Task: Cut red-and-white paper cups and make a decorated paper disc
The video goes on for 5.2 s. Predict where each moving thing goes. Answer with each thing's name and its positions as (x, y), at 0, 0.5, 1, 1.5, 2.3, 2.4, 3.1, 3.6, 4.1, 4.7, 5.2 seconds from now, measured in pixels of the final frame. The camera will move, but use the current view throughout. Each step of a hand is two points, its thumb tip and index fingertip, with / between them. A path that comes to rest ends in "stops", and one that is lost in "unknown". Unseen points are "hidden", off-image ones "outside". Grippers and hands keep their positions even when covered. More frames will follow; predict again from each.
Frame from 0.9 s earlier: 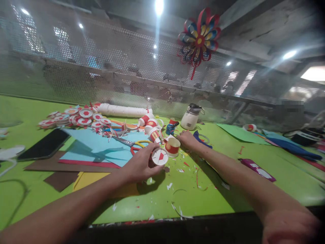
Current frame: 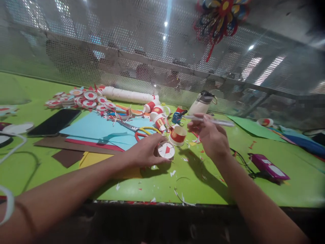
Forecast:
red-and-white paper disc: (166, 150) (165, 161) (165, 163) (164, 164) (165, 163) (165, 163) (164, 163) (164, 162) (165, 163) stops
silver-white pen: (209, 121) (189, 147) (186, 150) (192, 152) (196, 137) (195, 139) (184, 144) stops
small blue tool with black handle: (178, 116) (178, 116) (178, 116) (178, 116) (178, 116) (178, 116) (178, 116) (195, 108) (177, 138) (176, 130) (176, 134)
left hand: (170, 162)/(167, 146) (168, 176)/(164, 158) (168, 176)/(164, 160) (166, 176)/(167, 159) (162, 173)/(164, 161) (163, 173)/(165, 161) (162, 175)/(164, 161) (164, 173)/(164, 161) (164, 175)/(163, 161) (164, 174)/(164, 161) (169, 174)/(165, 160)
right hand: (204, 117)/(195, 116) (183, 146)/(181, 147) (182, 149)/(178, 151) (182, 148)/(179, 149) (191, 138)/(188, 131) (191, 139)/(187, 131) (177, 117)/(182, 108) (191, 110)/(197, 101) (174, 142)/(176, 129) (173, 133)/(173, 125) (178, 133)/(178, 129)

